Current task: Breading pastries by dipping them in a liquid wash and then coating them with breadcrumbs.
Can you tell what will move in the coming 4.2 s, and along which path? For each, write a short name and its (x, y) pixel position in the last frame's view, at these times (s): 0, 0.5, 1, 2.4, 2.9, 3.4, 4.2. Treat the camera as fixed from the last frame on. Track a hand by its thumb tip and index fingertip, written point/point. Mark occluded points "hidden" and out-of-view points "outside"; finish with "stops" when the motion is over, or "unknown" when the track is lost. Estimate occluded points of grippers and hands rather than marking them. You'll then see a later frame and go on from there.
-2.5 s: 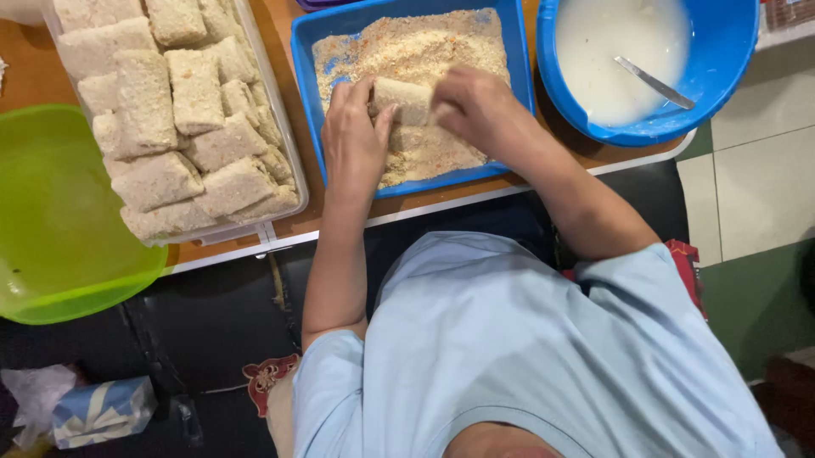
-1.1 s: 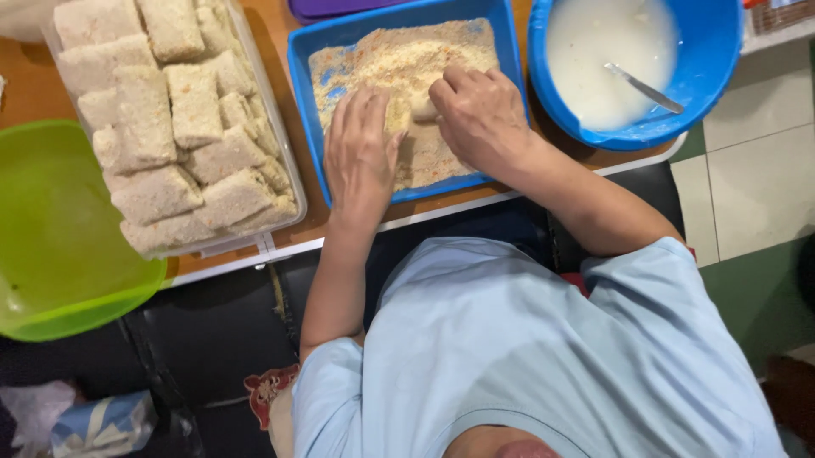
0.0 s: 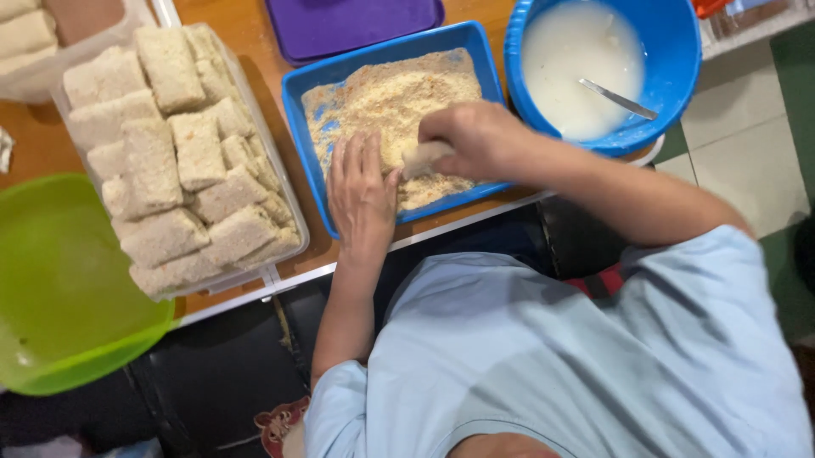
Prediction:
left hand: (401, 172)/(373, 130) (401, 170)/(377, 129) (398, 161)/(376, 119) (400, 165)/(380, 127) (402, 171)/(382, 132) (401, 177)/(383, 134) (344, 173)/(369, 127)

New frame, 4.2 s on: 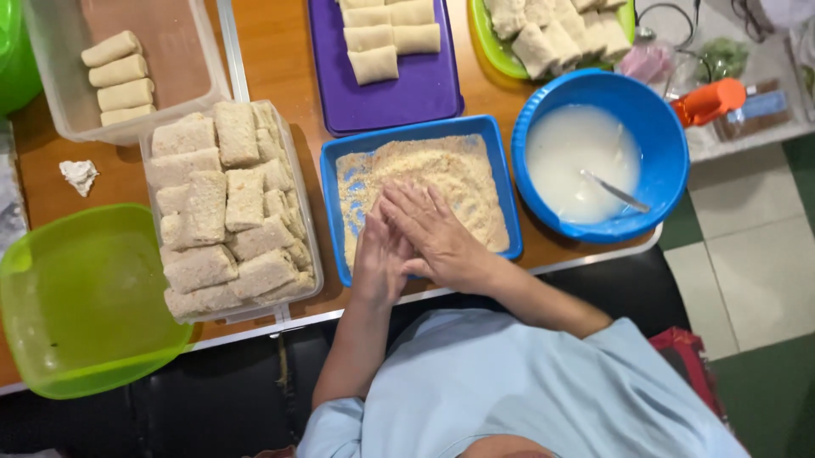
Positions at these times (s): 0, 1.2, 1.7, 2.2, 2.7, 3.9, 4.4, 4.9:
left hand: (369, 214)/(394, 180) (433, 233)/(436, 208) (414, 217)/(419, 204) (421, 215)/(402, 157) (433, 220)/(416, 165) (407, 198)/(410, 171) (412, 193)/(408, 156) (373, 189)/(396, 156)
right hand: (398, 272)/(386, 202) (427, 221)/(424, 197) (449, 212)/(431, 200) (423, 232)/(413, 211) (435, 221)/(436, 216) (448, 195)/(428, 184) (430, 201)/(430, 192) (413, 237)/(408, 172)

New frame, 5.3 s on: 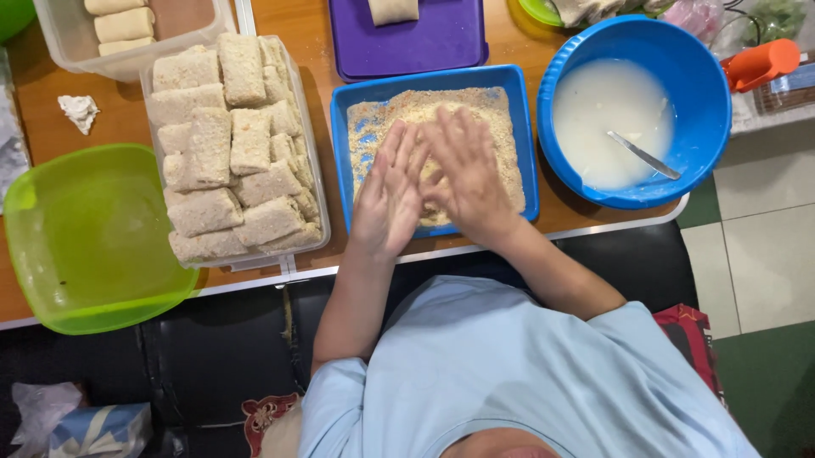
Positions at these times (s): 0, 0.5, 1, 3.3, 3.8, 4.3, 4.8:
plain pale pastry roll: (393, 10) (393, 10) (393, 10) (392, 1) (412, 30) (440, 70) (482, 130)
left hand: (378, 152)/(404, 123) (391, 161)/(416, 133) (428, 169)/(426, 139) (441, 171)/(441, 144) (439, 173)/(440, 143) (442, 158)/(416, 118) (473, 148)/(463, 106)
right hand: (417, 192)/(425, 126) (404, 200)/(401, 143) (465, 169)/(452, 145) (405, 12)/outside unknown

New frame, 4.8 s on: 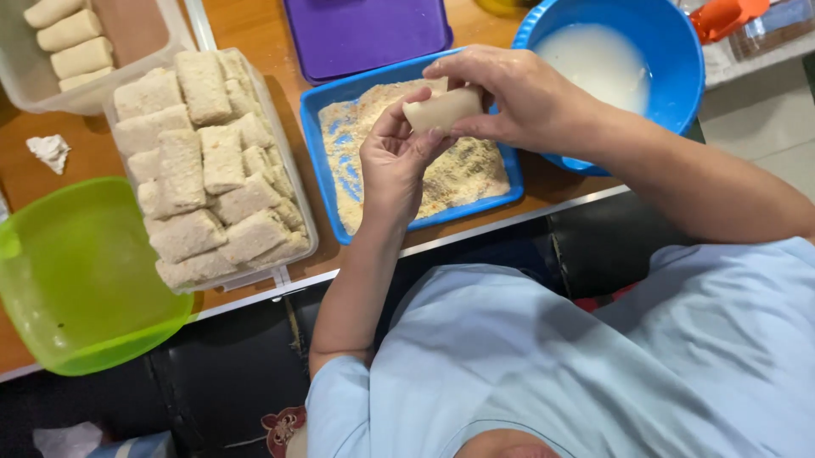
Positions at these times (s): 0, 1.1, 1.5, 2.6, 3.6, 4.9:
plain pale pastry roll: (443, 109) (486, 118) (488, 118) (488, 117) (486, 120) (569, 74)
metal fork: hidden (588, 112) (624, 95) (614, 111) (615, 129) (626, 65)
left hand: (439, 129)/(424, 88) (476, 132)/(468, 104) (478, 132)/(469, 105) (477, 133)/(470, 103) (476, 134)/(469, 105) (556, 84)/(561, 50)
right hand: (453, 136)/(430, 79) (638, 120)/(620, 117) (654, 99)/(652, 107) (644, 110)/(646, 111) (653, 123)/(650, 123) (688, 70)/(671, 68)

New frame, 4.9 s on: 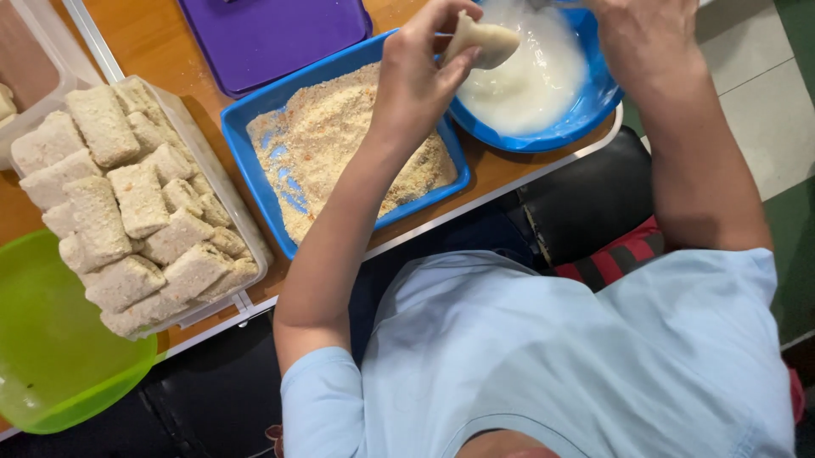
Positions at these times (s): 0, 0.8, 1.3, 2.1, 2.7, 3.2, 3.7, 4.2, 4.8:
plain pale pastry roll: (483, 42) hidden hidden (488, 62) (488, 62) (488, 62) (488, 62) (480, 72) (491, 86)
metal fork: (568, 5) (603, 55) (603, 42) (565, 44) (578, 57) (540, 76) (571, 61) (526, 80) (561, 67)
left hand: (481, 51)/(476, 11) (484, 54)/(494, 44) (495, 35)/(503, 25) (436, 8)/(441, 8) (433, 8)/(450, 2) (432, 12)/(451, 3) (438, 12)/(453, 5) (433, 19)/(452, 12) (454, 23)/(474, 10)
right hand: (628, 3)/(611, 4) (648, 49)/(648, 55) (652, 46)/(648, 56) (603, 44)/(591, 52) (621, 58)/(609, 59) (567, 68)/(568, 75) (608, 56)/(604, 65) (548, 82)/(552, 84) (611, 73)/(609, 80)

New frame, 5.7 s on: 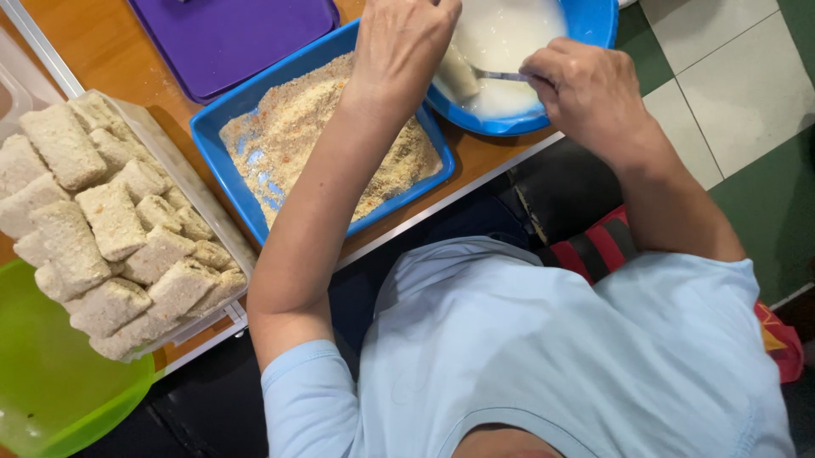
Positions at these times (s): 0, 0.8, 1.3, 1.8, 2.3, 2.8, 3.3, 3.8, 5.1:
plain pale pastry roll: (457, 74) (475, 91) (484, 98) (491, 102) (495, 97) (498, 99) (507, 79) (508, 10) (514, 6)
metal fork: (507, 76) (528, 89) (537, 92) (541, 93) (540, 84) (541, 60) (549, 64) (520, 53) (520, 53)
left hand: (422, 16)/outside (445, 66)/(460, 60) (472, 89)/(480, 79) (472, 102)/(483, 83) (480, 100)/(491, 75) (481, 107)/(494, 81) (499, 94)/(504, 59) (521, 40)/outside (499, 13)/outside
right hand: (527, 78)/(531, 72) (560, 85)/(551, 77) (568, 88)/(560, 78) (573, 89)/(564, 84) (576, 78)/(566, 74) (567, 61)/(563, 53) (554, 37)/(557, 33) (510, 38)/outside (506, 30)/(506, 19)

